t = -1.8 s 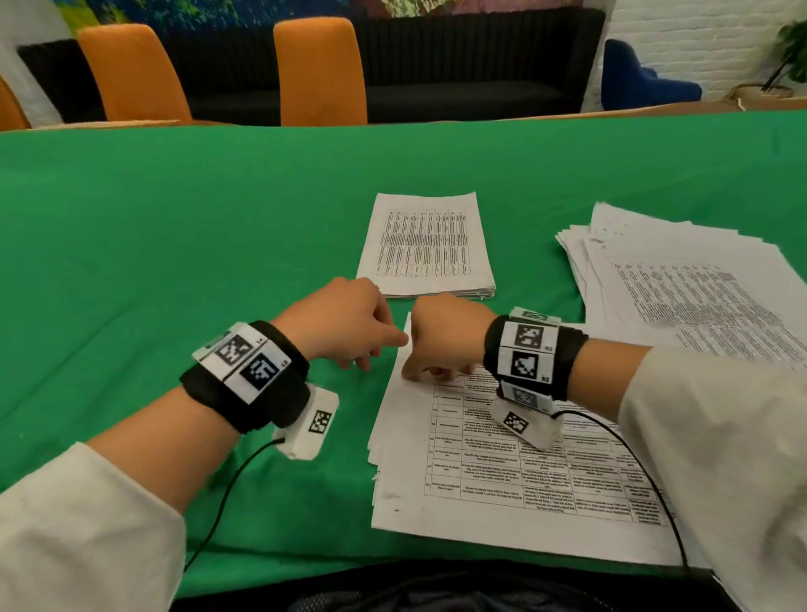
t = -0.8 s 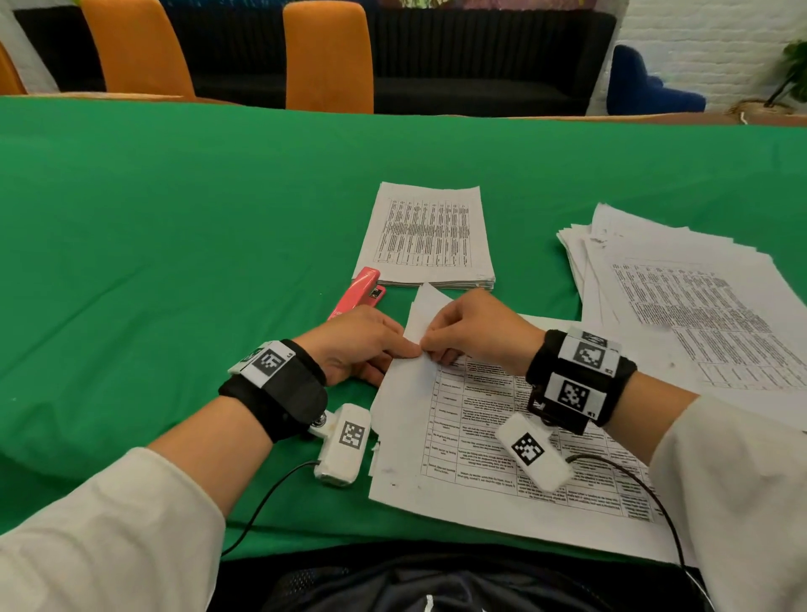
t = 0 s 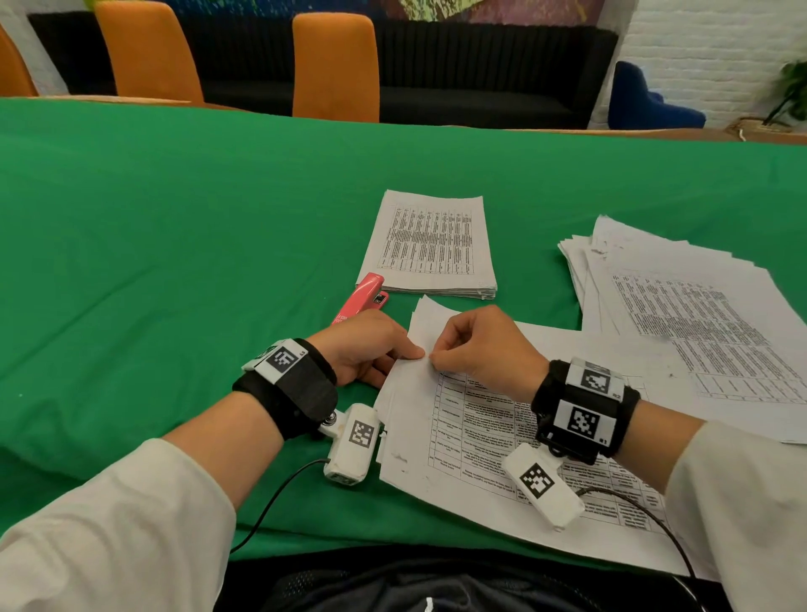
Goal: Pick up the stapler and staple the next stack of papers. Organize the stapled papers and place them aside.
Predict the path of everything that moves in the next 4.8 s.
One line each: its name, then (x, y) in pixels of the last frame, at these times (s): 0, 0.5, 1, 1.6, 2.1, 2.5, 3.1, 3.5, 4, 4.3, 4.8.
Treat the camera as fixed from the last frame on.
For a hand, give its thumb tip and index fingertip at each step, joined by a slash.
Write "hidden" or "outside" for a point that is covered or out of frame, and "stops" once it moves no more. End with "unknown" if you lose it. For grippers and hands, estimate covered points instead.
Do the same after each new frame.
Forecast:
set of printed sheets: (536, 442) (534, 442) (528, 434) (524, 428) (515, 429) (515, 430) (516, 429) (533, 432) (547, 394) (536, 337) (534, 195)
left hand: (419, 358)/(410, 355) (420, 361)/(403, 355) (419, 362)/(399, 352) (424, 361)/(415, 369) (417, 362)/(405, 374) (440, 373)/(417, 364) (429, 359)/(420, 368) (427, 359)/(409, 369) (472, 295)/(450, 304) (499, 176)/(433, 201) (416, 139)/(415, 118)
right hand: (434, 363)/(440, 362) (429, 347)/(436, 363) (439, 333)/(441, 339) (691, 382)/(682, 371) outside outside outside outside (567, 293)/(560, 242) (565, 260)/(552, 245) (631, 151)/(625, 130)

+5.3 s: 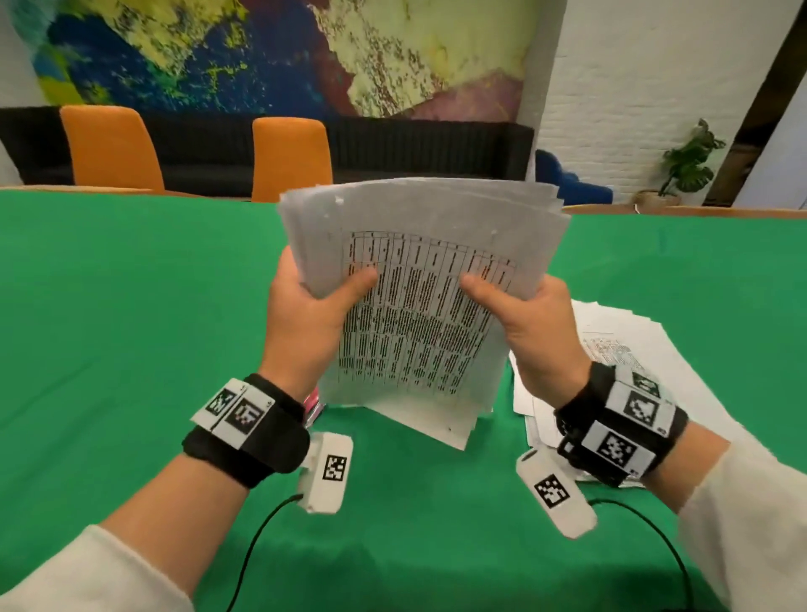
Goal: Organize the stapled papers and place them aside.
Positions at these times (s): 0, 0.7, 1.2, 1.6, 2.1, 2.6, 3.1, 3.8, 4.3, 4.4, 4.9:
set of printed sheets: (422, 309) (413, 300) (418, 290) (417, 308) (420, 300) (421, 303) (421, 300) (429, 255) (437, 269) (438, 247) (426, 273)
left hand: (376, 268)/(341, 247) (343, 266)/(333, 234) (356, 248)/(345, 218) (356, 268)/(347, 244) (361, 254)/(355, 232) (362, 288)/(363, 265) (363, 301)/(363, 282) (366, 240)/(368, 219) (377, 272)/(378, 256) (377, 256)/(378, 239) (375, 298)/(380, 291)
right hand: (467, 283)/(470, 262) (479, 289)/(472, 289) (470, 259)/(462, 246) (476, 266)/(467, 256) (471, 243)/(468, 233) (463, 275)/(462, 260) (461, 288)/(462, 271) (474, 232)/(472, 213) (469, 276)/(471, 258) (476, 261)/(478, 239) (464, 299)/(462, 287)

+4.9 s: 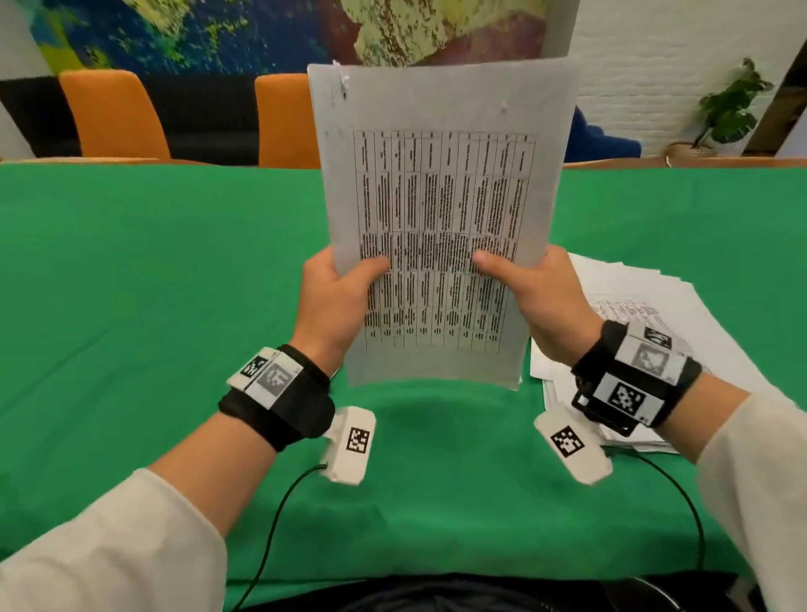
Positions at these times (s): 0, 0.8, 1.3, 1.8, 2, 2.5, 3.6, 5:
set of printed sheets: (438, 230) (450, 366) (449, 364) (446, 365) (446, 367) (446, 369) (445, 372) (473, 311)
pink stapler: (303, 360) (303, 360) (315, 341) (265, 206) (298, 185) (330, 216) (351, 265) (318, 388)
left hand: (384, 258)/(388, 251) (322, 318)/(319, 312) (324, 351)/(308, 344) (252, 186)/(269, 194) (309, 177)/(299, 175) (333, 199)/(326, 199) (370, 244)/(364, 254) (374, 309)/(385, 320)
right hand: (479, 258)/(478, 244) (487, 367)/(475, 364) (484, 368)/(473, 366) (481, 370)/(470, 368) (481, 371)/(469, 370) (482, 372)/(469, 368) (482, 373)/(468, 370) (512, 324)/(493, 319)

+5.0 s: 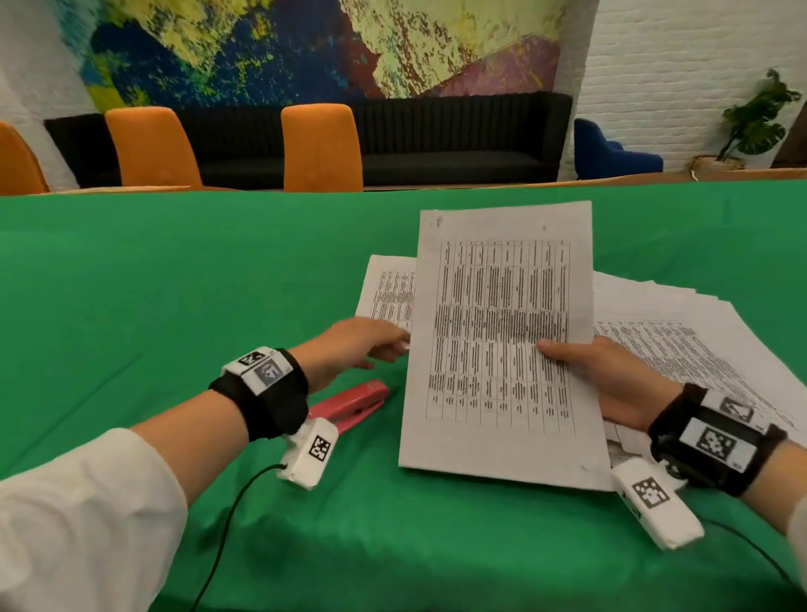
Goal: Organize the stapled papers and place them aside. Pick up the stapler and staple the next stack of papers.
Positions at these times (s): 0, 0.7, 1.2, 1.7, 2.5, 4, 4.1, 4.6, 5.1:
set of printed sheets: (502, 334) (412, 259) (414, 253) (416, 292) (413, 295) (418, 303) stops
pink stapler: (345, 408) (345, 408) (345, 408) (345, 408) (345, 408) (383, 422) (388, 432) (392, 427) (374, 404)
set of printed sheets: (675, 353) (675, 353) (675, 353) (675, 353) (675, 353) (688, 427) (685, 437) (684, 441) (660, 451)
left hand: (402, 332)/(412, 344) (367, 303)/(360, 295) (368, 302)/(370, 290) (376, 315)/(364, 317) (356, 355)/(364, 326) (373, 421)/(385, 412) (375, 416)/(405, 428) (419, 428)/(410, 372) (364, 399)/(389, 352)
right hand: (544, 348)/(523, 342) (463, 308)/(465, 307) (461, 317)/(465, 318) (467, 340)/(473, 321) (460, 351)/(460, 337) (584, 433)/(556, 371) (603, 451)/(548, 407) (615, 388)/(643, 336) (616, 374)/(612, 365)

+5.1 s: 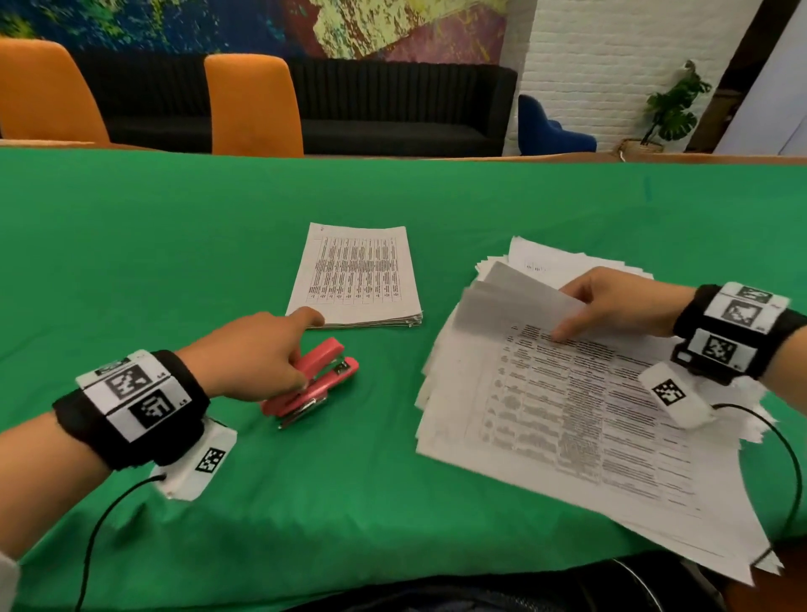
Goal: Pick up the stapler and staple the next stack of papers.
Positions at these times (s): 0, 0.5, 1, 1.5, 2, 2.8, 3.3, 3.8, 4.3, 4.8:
pink stapler: (311, 381) (323, 316) (333, 363) (381, 390) (379, 398) (359, 394) (330, 365) (359, 326) (268, 384) (279, 371)
set of printed sheets: (583, 410) (462, 460) (458, 458) (458, 461) (458, 461) (465, 462) (454, 460) stops
left hand: (300, 376)/(327, 326) (323, 318)/(327, 302) (332, 369)/(330, 351) (372, 390)/(387, 371) (365, 394)/(382, 382) (346, 397)/(370, 374) (339, 381)/(334, 349) (392, 317)/(343, 318) (298, 382)/(259, 371) (394, 482)/(403, 414)
right hand: (548, 340)/(545, 332) (400, 369)/(425, 376) (395, 408)/(377, 348) (445, 460)/(407, 342) (441, 458)/(404, 351) (447, 454)/(408, 351) (403, 384)/(403, 339) (382, 354)/(376, 364) (486, 394)/(475, 391) (703, 502)/(676, 480)

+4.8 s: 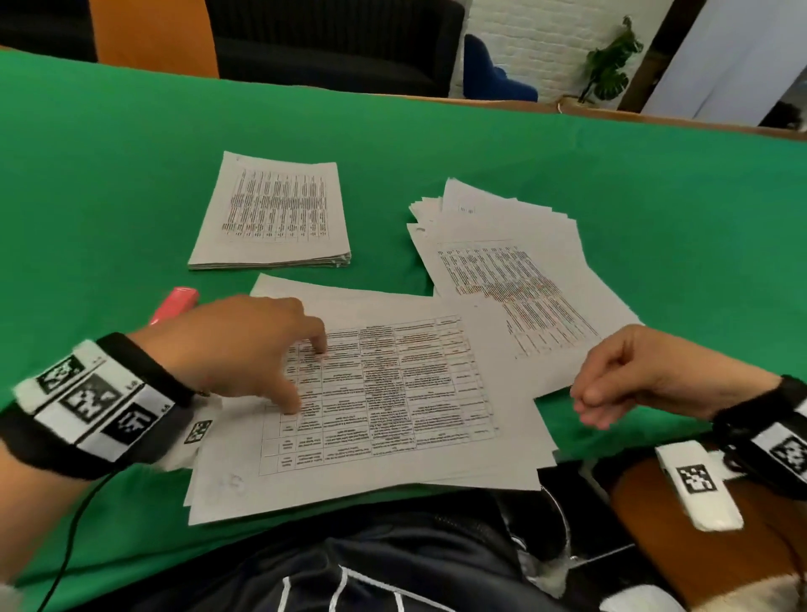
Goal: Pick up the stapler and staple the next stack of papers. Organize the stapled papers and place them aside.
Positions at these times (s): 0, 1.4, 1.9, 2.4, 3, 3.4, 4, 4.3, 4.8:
set of printed sheets: (376, 394) (376, 394) (376, 394) (376, 394) (385, 371) (341, 241) (304, 135) (298, 124) (293, 45)
left hand: (313, 419)/(326, 353) (305, 416)/(309, 365) (308, 410)/(311, 362) (303, 402)/(289, 382) (249, 309)/(242, 302) (233, 225)/(220, 211) outside outside outside
right hand: (598, 414)/(578, 400) (557, 492)/(556, 488) (585, 562)/(552, 557) (371, 311)/(369, 276) (390, 310)/(396, 298) (432, 228)/(426, 219) (403, 98)/(413, 64) (397, 64)/(408, 40) (389, 56)/(388, 10)

